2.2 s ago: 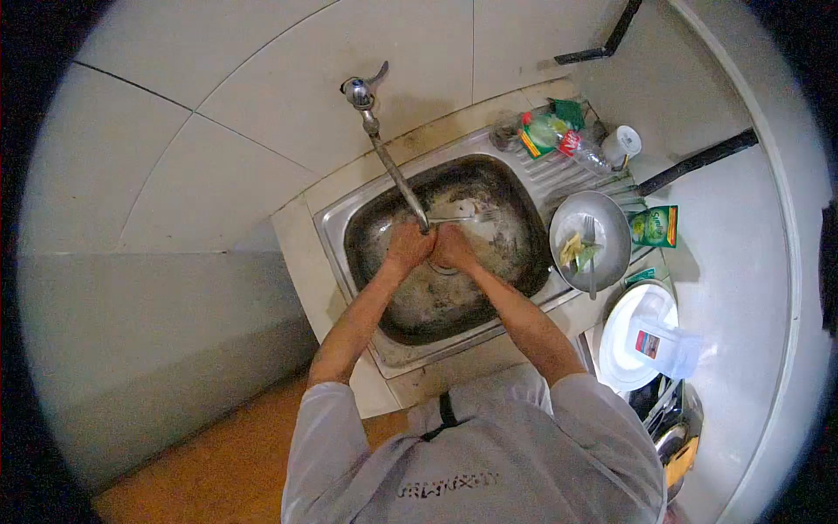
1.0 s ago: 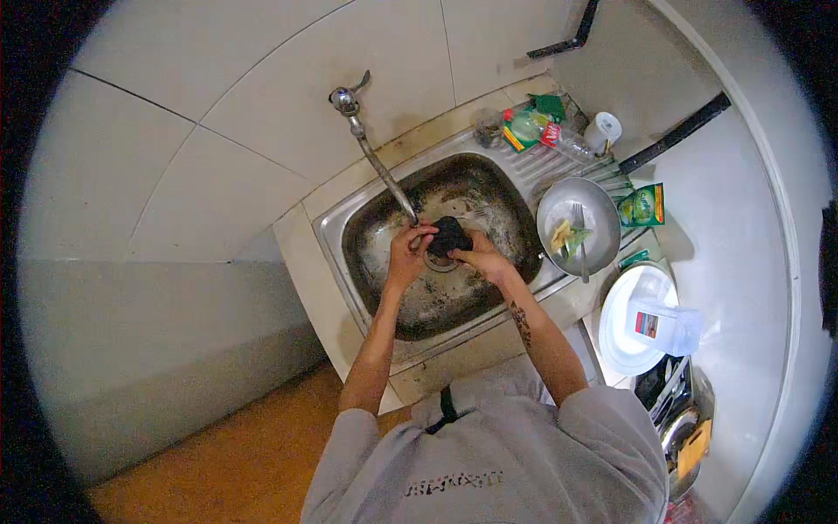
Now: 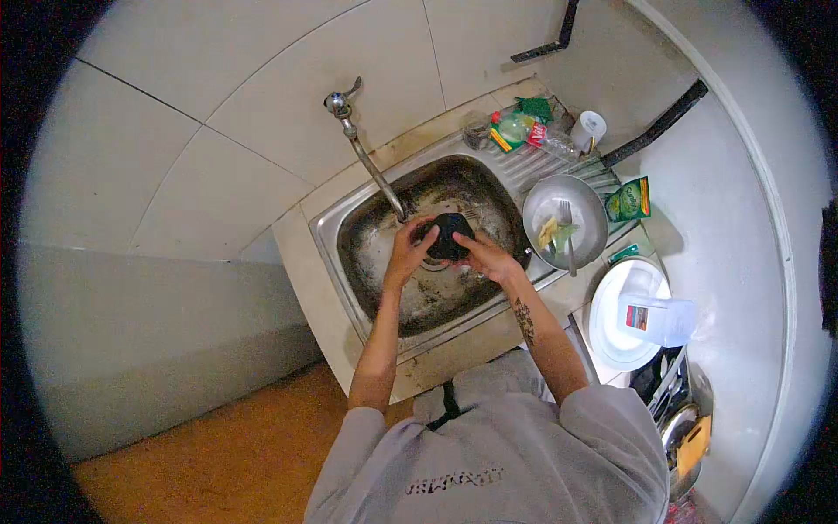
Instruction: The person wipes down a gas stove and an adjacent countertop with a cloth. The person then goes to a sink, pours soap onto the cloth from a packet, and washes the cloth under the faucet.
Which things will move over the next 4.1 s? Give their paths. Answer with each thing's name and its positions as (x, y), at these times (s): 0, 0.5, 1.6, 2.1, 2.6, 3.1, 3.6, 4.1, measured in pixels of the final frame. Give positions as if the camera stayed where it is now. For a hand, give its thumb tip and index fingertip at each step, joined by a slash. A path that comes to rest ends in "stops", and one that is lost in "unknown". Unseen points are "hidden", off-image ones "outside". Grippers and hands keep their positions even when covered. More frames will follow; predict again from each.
black cloth: (449, 236) (444, 236) (440, 238) (414, 223) (439, 230) (422, 225) (436, 248) (444, 251)
green dish soap packet: (628, 200) (628, 200) (628, 200) (628, 200) (628, 200) (628, 200) (637, 198) (595, 207)
left hand: (436, 228)/(435, 221) (443, 238)/(441, 229) (423, 209)/(422, 213) (401, 211)/(396, 205) (426, 195)/(439, 198) (406, 196)/(402, 194) (429, 222)/(421, 213) (426, 235)/(428, 227)
right hand: (456, 236)/(446, 232) (459, 229)/(452, 231) (452, 239)/(445, 234) (405, 223)/(422, 212) (473, 246)/(480, 224) (617, 227)/(619, 226) (635, 207)/(637, 211) (624, 208)/(615, 202)

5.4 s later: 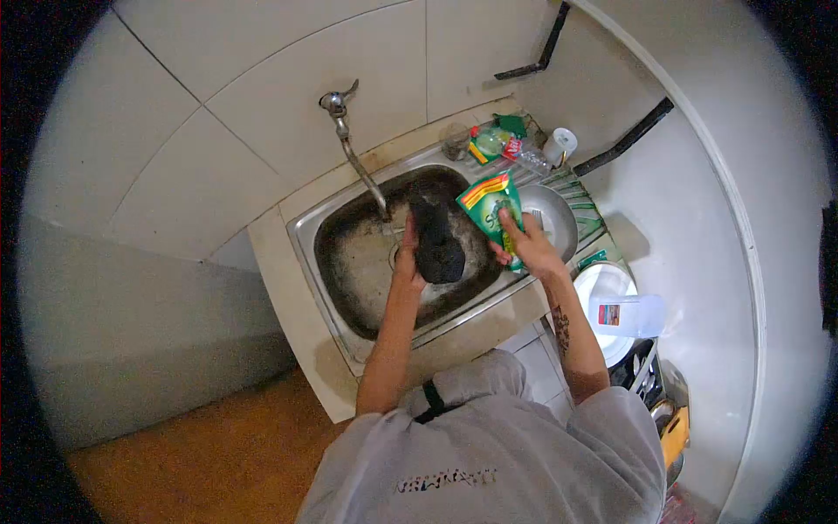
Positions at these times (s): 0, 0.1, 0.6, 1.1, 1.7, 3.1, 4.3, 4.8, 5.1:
black cloth: (436, 242) (439, 242) (439, 238) (419, 216) (429, 224) (426, 220) (432, 224) stops
green dish soap packet: (495, 214) (487, 210) (472, 194) (455, 188) stops
left hand: (415, 224)/(428, 210) (415, 226)/(432, 215) (438, 230)/(442, 215) (396, 204)/(418, 190) (396, 210)/(420, 193) (397, 201)/(418, 185) (404, 201)/(427, 184) stops
right hand: (499, 213)/(497, 228) (495, 212)/(496, 227) (477, 208)/(494, 224) (466, 191)/(483, 193) (469, 200)/(477, 182) (481, 200)/(467, 176) (473, 192)/(470, 181) (466, 198)/(470, 189) (459, 200)/(472, 194)

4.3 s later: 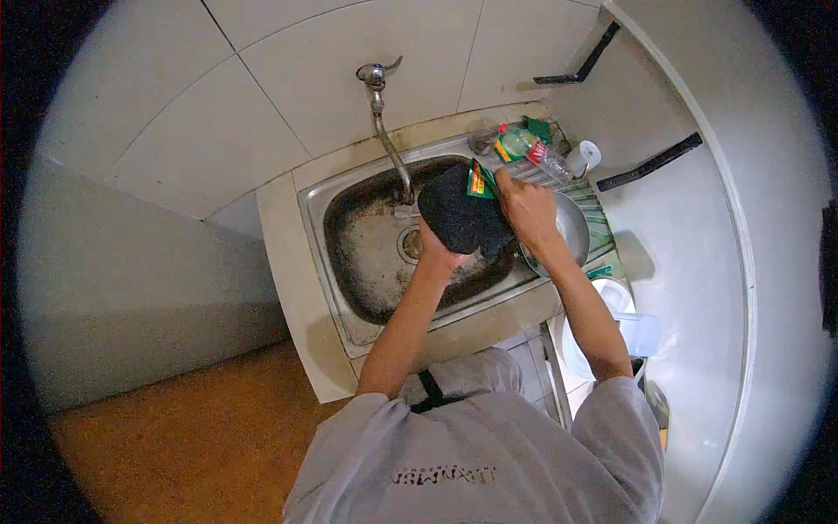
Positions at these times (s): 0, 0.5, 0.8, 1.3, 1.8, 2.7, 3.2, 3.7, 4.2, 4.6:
black cloth: (461, 214) (462, 214) (463, 214) (465, 215) (466, 217) (469, 219) (470, 209) (467, 218) (460, 226) (446, 242)
green dish soap packet: (483, 182) (485, 181) (487, 180) (490, 179) (482, 186) (481, 188) (562, 213) (626, 234) (621, 251) (621, 251)
left hand: (436, 186)/(463, 173) (439, 188)/(462, 174) (440, 189)/(466, 174) (442, 189)/(469, 181) (449, 193)/(472, 185) (453, 193)/(475, 188) (435, 196)/(462, 181) (443, 200)/(466, 192) (445, 208)/(467, 205) (431, 221)/(448, 225)
right hand: (505, 188)/(504, 178) (497, 193)/(503, 185) (490, 194)/(503, 190) (498, 180)/(505, 175) (502, 195)/(501, 184) (492, 200)/(501, 179) (567, 196)/(566, 200) (633, 232)/(634, 242) (558, 220)/(556, 216) (466, 228)/(451, 231)

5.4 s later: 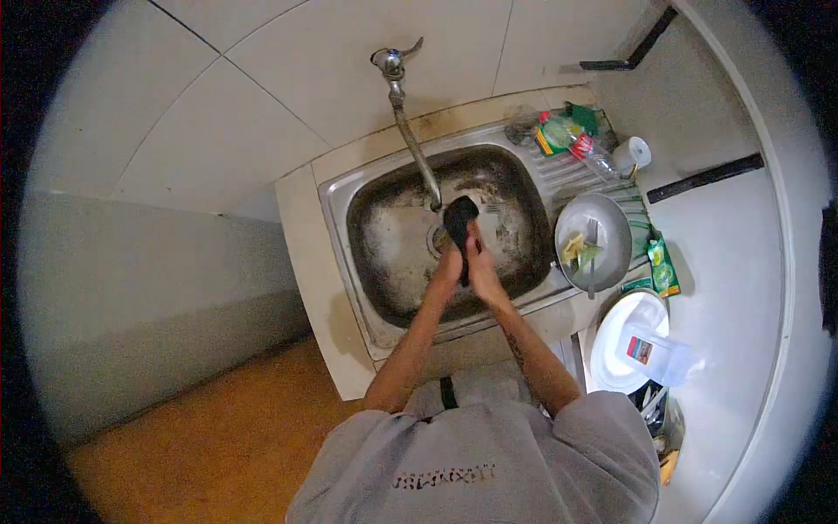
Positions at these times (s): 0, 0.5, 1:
black cloth: (460, 225) (446, 220) (431, 221)
left hand: (460, 228)/(467, 227) (452, 221)/(466, 224) (436, 213)/(449, 216)
right hand: (472, 233)/(474, 219) (454, 230)/(459, 215) (439, 225)/(440, 225)

